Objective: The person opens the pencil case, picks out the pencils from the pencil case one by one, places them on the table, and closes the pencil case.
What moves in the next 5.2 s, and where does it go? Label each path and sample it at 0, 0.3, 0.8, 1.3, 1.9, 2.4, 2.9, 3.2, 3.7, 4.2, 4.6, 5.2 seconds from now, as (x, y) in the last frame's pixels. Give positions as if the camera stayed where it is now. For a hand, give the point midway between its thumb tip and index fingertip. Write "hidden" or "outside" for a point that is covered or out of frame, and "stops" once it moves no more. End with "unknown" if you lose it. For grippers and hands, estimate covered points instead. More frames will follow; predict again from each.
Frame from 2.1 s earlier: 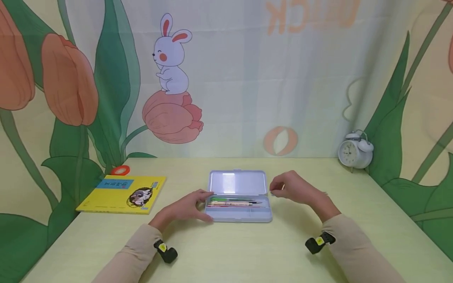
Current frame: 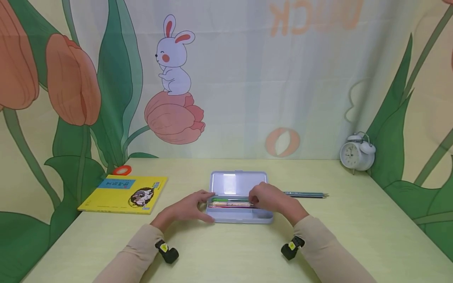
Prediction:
red striped pencil: (236, 208) (237, 207) (238, 205) (238, 203) (238, 202) (239, 201) (240, 201) (242, 193) (264, 192) (297, 195) (304, 208) (301, 207)
right hand: (250, 201) (250, 201) (250, 200) (246, 199) (241, 197) (238, 198) (240, 197) (250, 190) (268, 189) (295, 193) (303, 204) (298, 202)

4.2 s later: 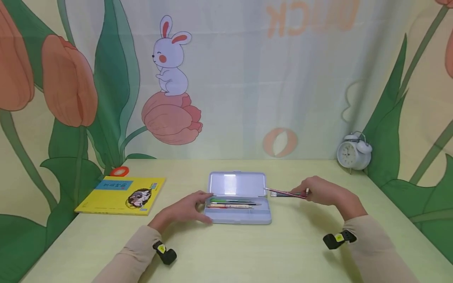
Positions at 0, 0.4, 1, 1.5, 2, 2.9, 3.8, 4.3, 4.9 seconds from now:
red striped pencil: (294, 195) (301, 207) (299, 207) (299, 206) (299, 200) stops
right hand: (293, 192) (301, 203) (295, 202) (296, 200) (297, 197) (299, 195) (299, 194) (278, 188) (249, 196)

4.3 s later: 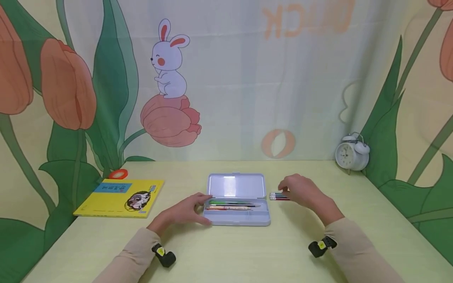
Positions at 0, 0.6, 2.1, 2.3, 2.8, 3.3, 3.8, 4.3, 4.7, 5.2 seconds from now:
black pencil: (234, 205) (234, 205) (236, 205) (239, 204) (247, 202) (264, 202) (287, 202) (299, 204) stops
right hand: (277, 189) (247, 198) (248, 200) (249, 199) (255, 198) (268, 198) (289, 199) (301, 202) stops

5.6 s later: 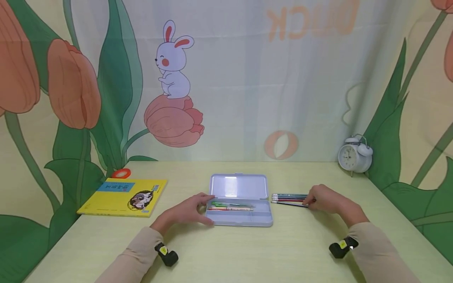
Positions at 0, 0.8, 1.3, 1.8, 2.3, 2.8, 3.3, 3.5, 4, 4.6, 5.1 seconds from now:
right hand: (300, 202) (302, 200) (303, 199) (303, 199) (303, 198) (303, 199) (295, 194) (285, 193) (266, 205) (264, 207) (263, 201)

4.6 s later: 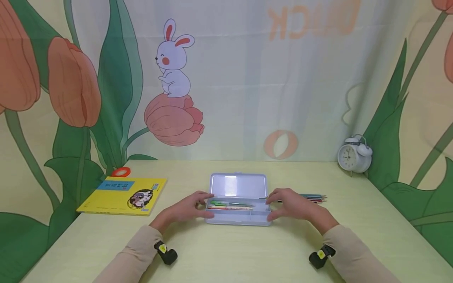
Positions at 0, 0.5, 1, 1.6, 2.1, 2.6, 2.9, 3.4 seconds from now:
lavender pencil case: (239, 200) (238, 199) (239, 199) (239, 201) (238, 209) stops
right hand: (263, 207) (262, 200) (263, 193) (263, 193) (264, 207) (264, 211) stops

